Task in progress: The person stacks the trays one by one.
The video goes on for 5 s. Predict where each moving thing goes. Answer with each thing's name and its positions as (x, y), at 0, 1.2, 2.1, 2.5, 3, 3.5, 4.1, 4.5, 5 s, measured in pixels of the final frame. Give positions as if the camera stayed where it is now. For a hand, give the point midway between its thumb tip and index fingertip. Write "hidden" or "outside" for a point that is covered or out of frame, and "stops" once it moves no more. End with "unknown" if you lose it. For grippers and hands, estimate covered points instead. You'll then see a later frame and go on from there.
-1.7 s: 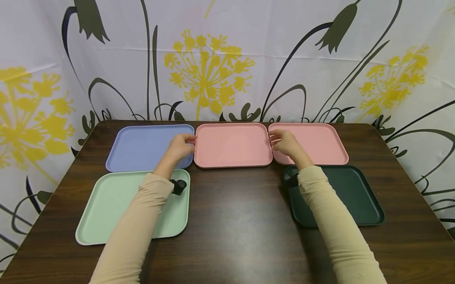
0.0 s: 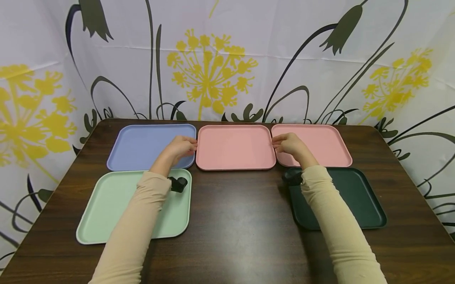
right hand: (265, 145) (268, 148) (268, 149) (271, 147) (294, 140) (320, 142) (342, 151) (350, 159) (347, 165)

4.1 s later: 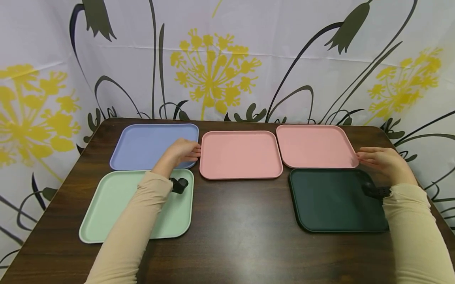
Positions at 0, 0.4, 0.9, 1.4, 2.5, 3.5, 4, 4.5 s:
dark green tray: (339, 200) (339, 200) (339, 200) (339, 200) (340, 200) (336, 196) (329, 187) (316, 177)
right hand: (346, 152) (355, 160) (352, 167) (352, 171) (353, 173) (350, 164) (348, 160) (342, 154)

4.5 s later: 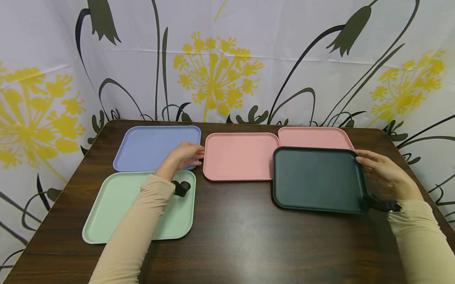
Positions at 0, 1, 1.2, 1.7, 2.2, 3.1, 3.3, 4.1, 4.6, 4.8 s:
dark green tray: (318, 179) (297, 165) (294, 164) (281, 162) (266, 161) (257, 162) (256, 161) (249, 153) stops
left hand: (195, 148) (195, 148) (195, 147) (199, 145) (205, 145) (207, 148) (206, 148) (200, 141) (197, 140) (196, 139)
right hand: (344, 156) (327, 147) (324, 146) (309, 142) (295, 139) (284, 137) (284, 137) (279, 140) (278, 143) (277, 143)

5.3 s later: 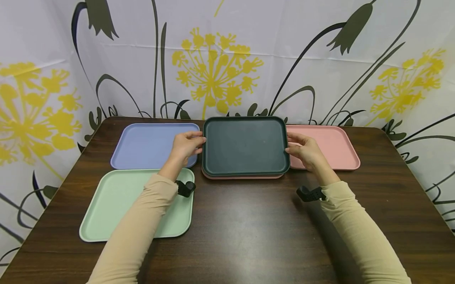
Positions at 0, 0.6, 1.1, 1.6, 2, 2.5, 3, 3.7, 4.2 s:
dark green tray: (245, 146) (244, 147) (244, 149) (243, 152) (242, 153) stops
left hand: (196, 135) (195, 141) (196, 143) (196, 145) stops
right hand: (276, 142) (274, 143) (273, 145) (272, 147) (271, 148) (270, 149) (270, 151) stops

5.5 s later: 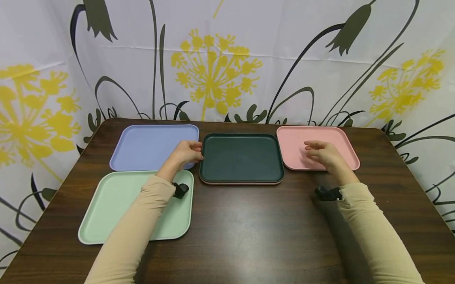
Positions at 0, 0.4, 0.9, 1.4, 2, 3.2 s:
right hand: (295, 148) (315, 147) (337, 153) (349, 158) (347, 160) (346, 161)

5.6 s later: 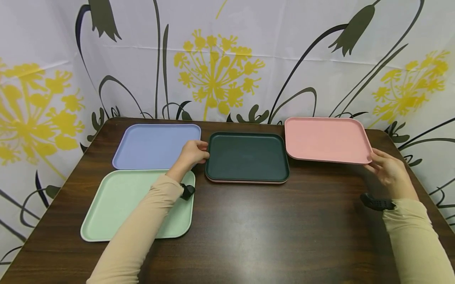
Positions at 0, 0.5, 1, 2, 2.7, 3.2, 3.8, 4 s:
pink tray: hidden (321, 139) (314, 137) (289, 138) (270, 140) (259, 143) (255, 144) (254, 145)
left hand: (200, 150) (200, 150) (200, 148) (199, 142) (202, 141) stops

